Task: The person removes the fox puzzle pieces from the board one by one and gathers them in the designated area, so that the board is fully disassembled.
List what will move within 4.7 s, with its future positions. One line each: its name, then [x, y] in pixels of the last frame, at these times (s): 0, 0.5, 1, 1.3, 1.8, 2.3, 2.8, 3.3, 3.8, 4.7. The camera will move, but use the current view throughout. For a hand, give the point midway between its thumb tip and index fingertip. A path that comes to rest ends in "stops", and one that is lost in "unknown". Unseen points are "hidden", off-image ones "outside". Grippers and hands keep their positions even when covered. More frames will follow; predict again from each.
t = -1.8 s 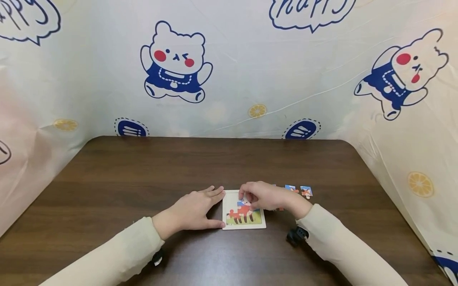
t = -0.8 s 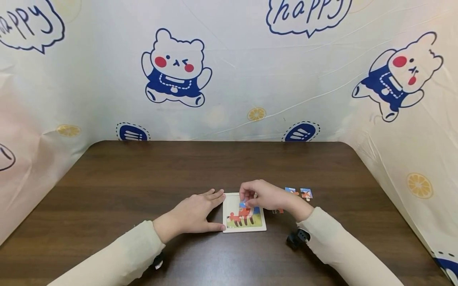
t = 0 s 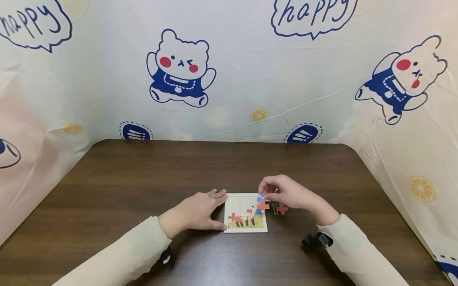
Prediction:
red and blue fox body puzzle piece: [263, 204] [283, 204] [296, 208] stops
white and blue fox chest puzzle piece: [255, 211] [255, 211] [255, 211] [255, 211] [255, 211] [255, 211] [253, 211] [254, 211] [253, 211] [266, 204]
right hand: [255, 197] [276, 195] [287, 200] [288, 201] [272, 196] [250, 206] [248, 212] [248, 212] [249, 211] [259, 201]

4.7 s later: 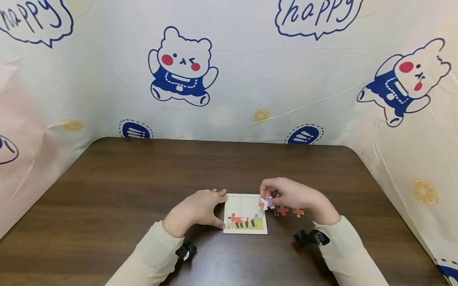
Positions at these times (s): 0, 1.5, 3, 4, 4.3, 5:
white and blue fox chest puzzle piece: [267, 204] [310, 198] [312, 211] hidden hidden [314, 208]
right hand: [261, 202] [304, 196] [304, 203] [239, 210] [230, 216] [230, 219]

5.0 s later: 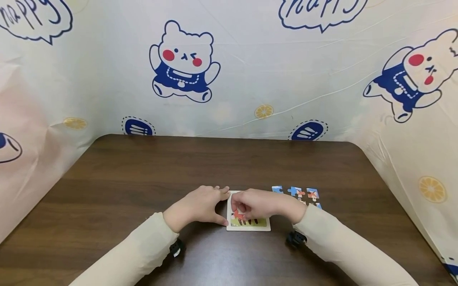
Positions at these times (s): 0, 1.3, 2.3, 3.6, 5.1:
green corner puzzle piece with red tab: [237, 218] [241, 217] [279, 214] [288, 226] [289, 228]
right hand: [232, 216] [235, 211] [271, 209] [281, 218] [244, 220]

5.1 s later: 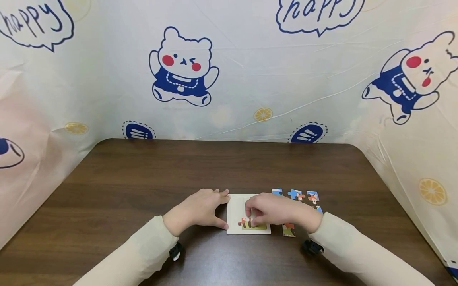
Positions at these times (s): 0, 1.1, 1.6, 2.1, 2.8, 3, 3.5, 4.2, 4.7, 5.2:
green fox legs puzzle piece: [247, 223] [247, 223] [247, 224] [247, 228] [257, 224] [260, 222] [278, 216] [302, 221] [306, 229] [309, 230]
right hand: [244, 223] [246, 224] [246, 223] [244, 225] [255, 221] [260, 220] [277, 214] [300, 218] [304, 227] [303, 225]

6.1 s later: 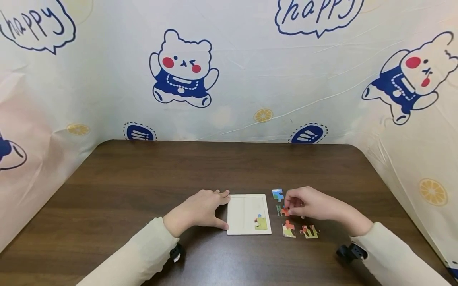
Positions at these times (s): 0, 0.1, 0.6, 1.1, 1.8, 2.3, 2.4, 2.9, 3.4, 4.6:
green corner puzzle piece with blue tab: [260, 223] [260, 223] [260, 223] [260, 223] [259, 223] [260, 222] [261, 219] [272, 210] [287, 209] [326, 221]
right hand: [281, 213] [277, 213] [258, 219] [252, 227] [251, 225] [251, 222] [252, 221] [263, 211] [279, 209] [317, 218]

